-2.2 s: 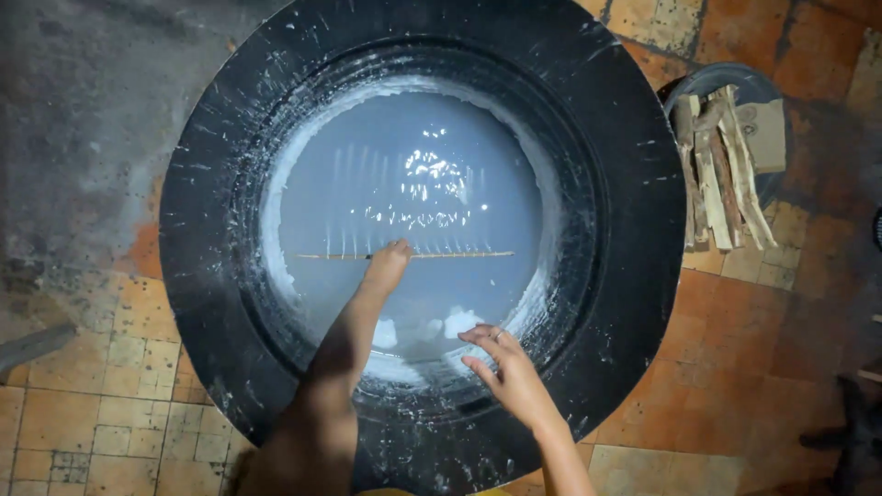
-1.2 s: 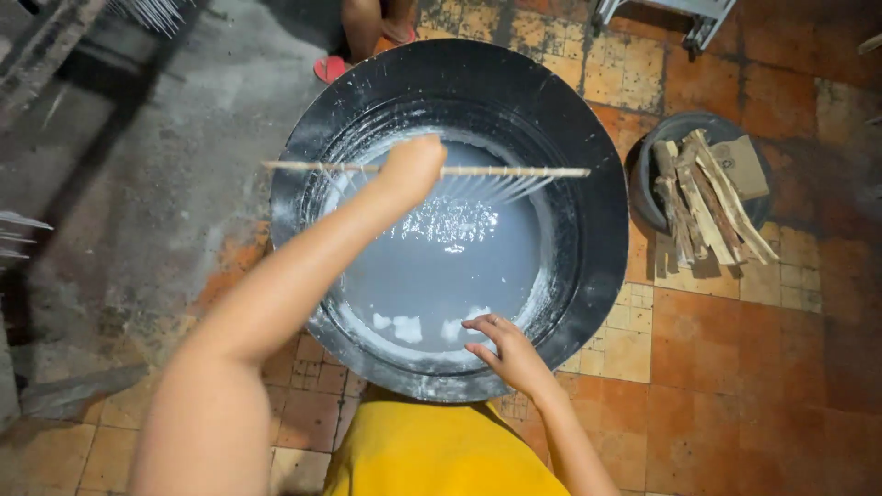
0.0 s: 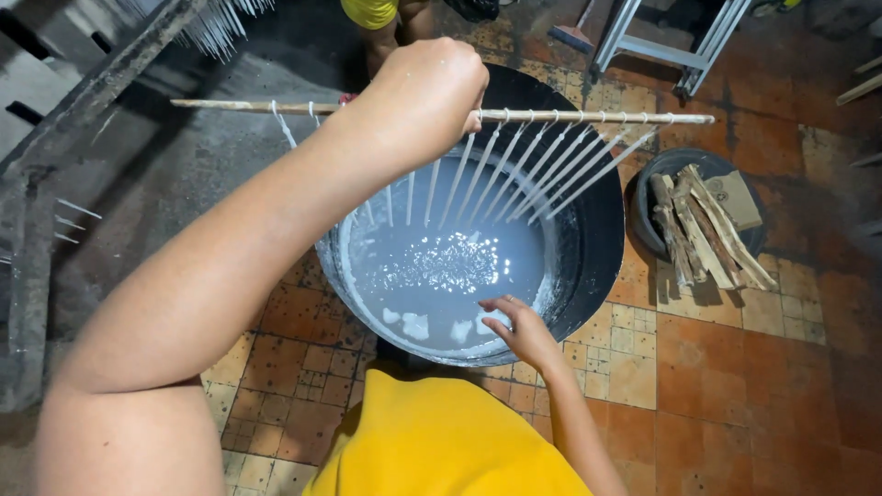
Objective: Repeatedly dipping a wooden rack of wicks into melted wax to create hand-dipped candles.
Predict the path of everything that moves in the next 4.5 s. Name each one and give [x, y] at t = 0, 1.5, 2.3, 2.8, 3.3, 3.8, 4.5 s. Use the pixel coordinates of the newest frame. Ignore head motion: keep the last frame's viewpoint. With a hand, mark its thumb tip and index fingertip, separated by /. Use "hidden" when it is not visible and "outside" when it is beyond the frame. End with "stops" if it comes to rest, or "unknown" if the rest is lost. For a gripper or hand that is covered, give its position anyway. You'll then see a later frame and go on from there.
wooden rod with wax-coated wicks: [444, 113] [446, 160] [441, 218] [444, 140] [427, 96] [435, 117] [463, 139]
left hand: [476, 121]/[457, 120] [449, 161]/[450, 163] [431, 222]/[440, 220] [455, 146]/[451, 138] [458, 104]/[446, 101] [418, 106]/[403, 77] [464, 152]/[465, 116]
right hand: [484, 321]/[477, 307] [498, 293]/[501, 258] [497, 291]/[492, 270] [534, 167]/[529, 136] [502, 112]/[493, 89] [510, 130]/[494, 111] [530, 153]/[514, 136]

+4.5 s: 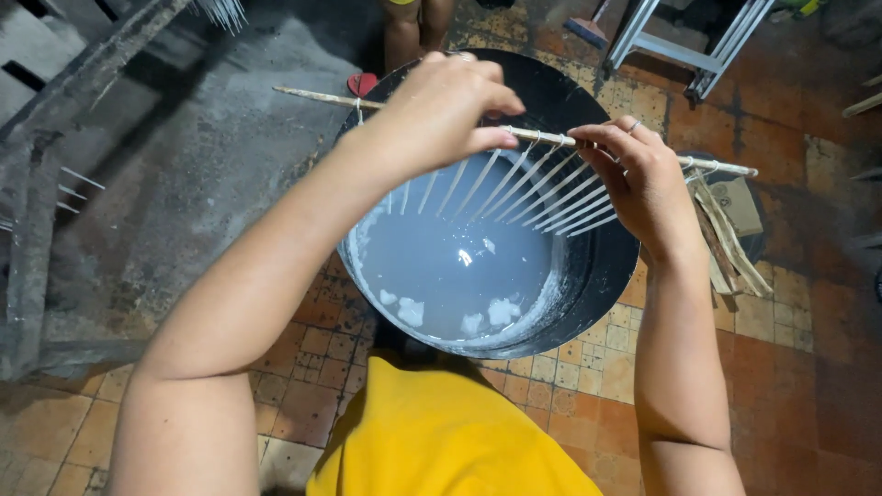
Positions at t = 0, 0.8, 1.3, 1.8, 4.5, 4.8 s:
wooden rod with wax-coated wicks: [515, 132] [484, 146] [460, 200] [458, 224] hidden hidden
left hand: [515, 146]/[519, 109] [485, 152]/[480, 145] [463, 194]/[460, 196] [455, 215]/[454, 220] unknown
right hand: [585, 152]/[571, 133] [523, 151]/[523, 141] [489, 200]/[489, 194] [482, 224]/[483, 221] [171, 374]/[160, 363] [120, 352]/[110, 344]

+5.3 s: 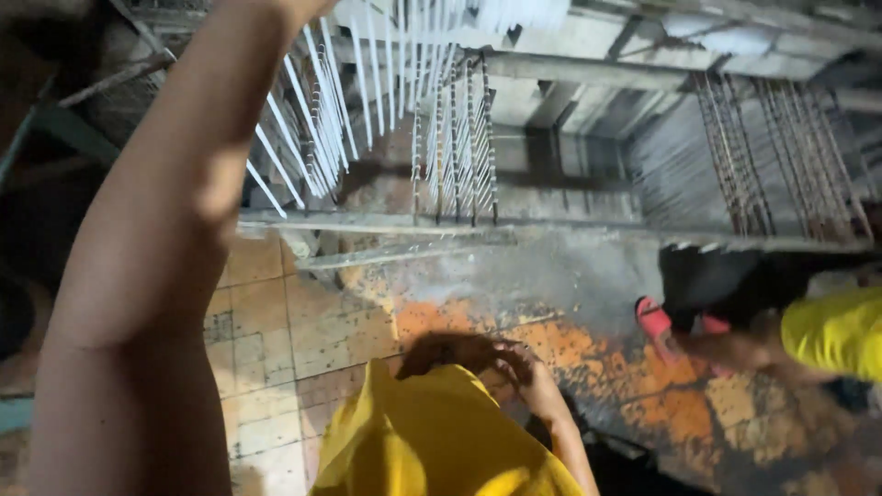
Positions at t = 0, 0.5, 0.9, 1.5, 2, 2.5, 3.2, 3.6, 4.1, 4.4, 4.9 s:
wooden rod with wax-coated wicks: hidden [321, 60] [322, 119] [327, 142] [325, 147] [324, 134] [325, 108] stops
wooden rod with thin waxed wicks: [418, 145] [418, 145] [418, 145] [418, 145] [418, 145] [418, 145] [424, 142] [417, 105] [404, 23] [400, 81] [370, 372]
right hand: [501, 363]/[495, 349] [509, 283]/[499, 273] [469, 271]/[459, 261] [418, 237]/[407, 231] [422, 253]/[417, 241] [439, 249]/[430, 236] [425, 233]/[427, 191] [447, 246]/[454, 207] [459, 279]/[464, 243] [471, 293]/[483, 261] [459, 484]/[473, 456]

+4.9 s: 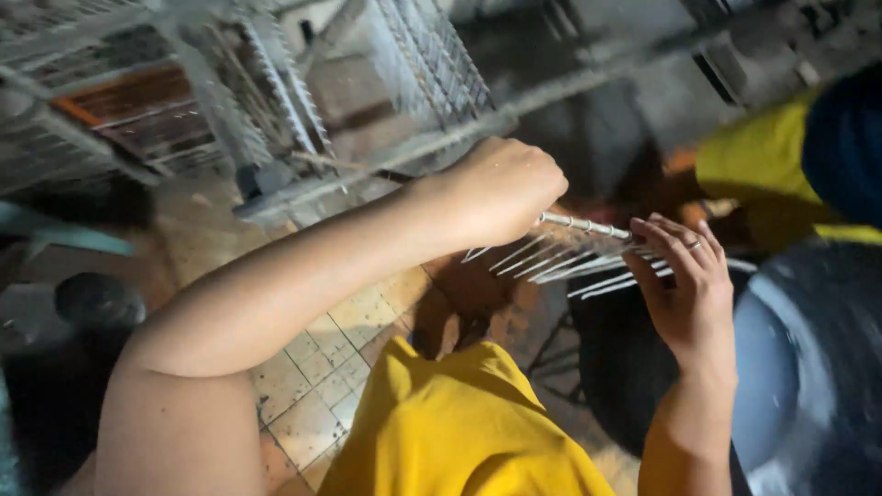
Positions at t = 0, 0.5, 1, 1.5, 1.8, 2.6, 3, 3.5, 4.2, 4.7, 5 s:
wooden rod with thin waxed wicks: [517, 211] [705, 433] outside outside outside outside outside outside outside outside outside
left hand: [515, 197]/[526, 211] [696, 461]/[726, 429] outside outside outside outside outside outside outside outside outside
right hand: [630, 254]/[635, 225] outside outside outside outside outside outside outside outside outside outside

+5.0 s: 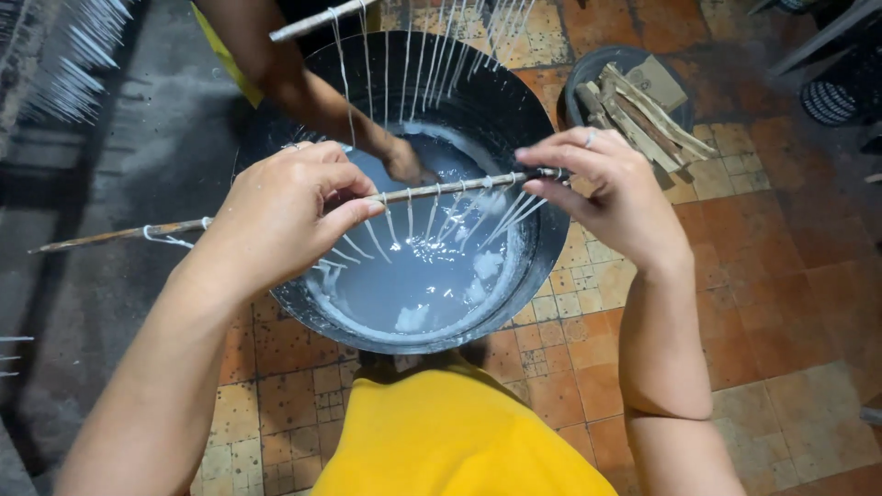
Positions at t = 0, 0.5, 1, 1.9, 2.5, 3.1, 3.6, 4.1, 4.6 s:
wooden rod with thin waxed wicks: [365, 203] [365, 204] [365, 204] [355, 219] [342, 213] [361, 217] [389, 229] [400, 200] [393, 214]
left hand: [377, 209]/[368, 204] [393, 211]/[391, 210] [397, 209]/[390, 205] [391, 219]/[380, 218] [394, 217]/[382, 218] [352, 230]/[350, 214] [381, 243]/[373, 233] [380, 212]/[376, 209] [375, 217]/[374, 217]
right hand: [529, 193]/[518, 158] [497, 195]/[496, 187] [541, 208]/[527, 206] [515, 208]/[505, 188] [537, 202]/[534, 186] [550, 203]/[545, 189] [555, 217]/[551, 200] [486, 186]/[491, 179] [452, 202]/[454, 197]

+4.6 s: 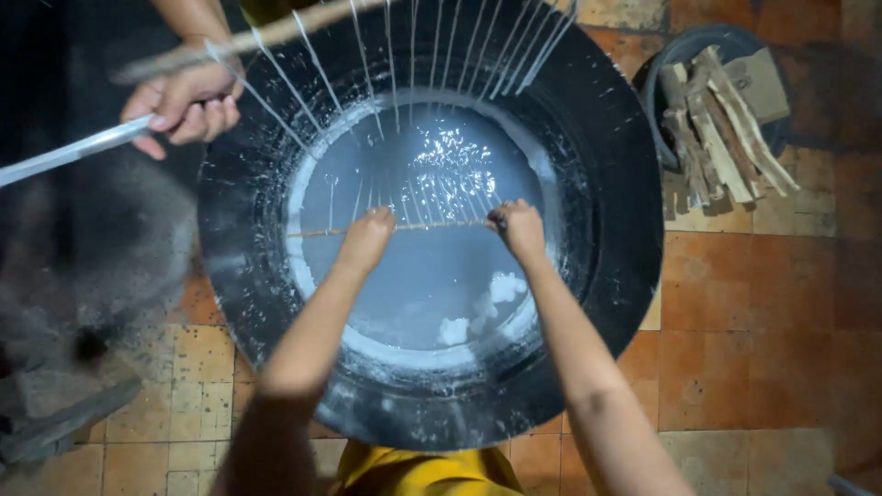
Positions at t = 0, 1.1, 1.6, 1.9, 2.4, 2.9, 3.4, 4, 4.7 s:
wooden rod with thin waxed wicks: [411, 227] [413, 253] [416, 236] [407, 312] [425, 456] [410, 488] [426, 459] [434, 330] [416, 239]
left hand: [388, 228]/[386, 229] [392, 256]/[387, 256] [390, 241]/[385, 240] [393, 318]/[380, 315] [361, 495]/[346, 473] outside/[298, 484] [378, 467]/[370, 454] [399, 343]/[390, 335] [385, 244]/[383, 241]
right hand: [486, 225]/[490, 220] [470, 250]/[475, 247] [509, 234]/[516, 229] [563, 325]/[574, 306] [607, 445]/[607, 432] [612, 487]/[608, 475] [613, 476]/[610, 461] [541, 340]/[538, 316] [466, 238]/[468, 234]

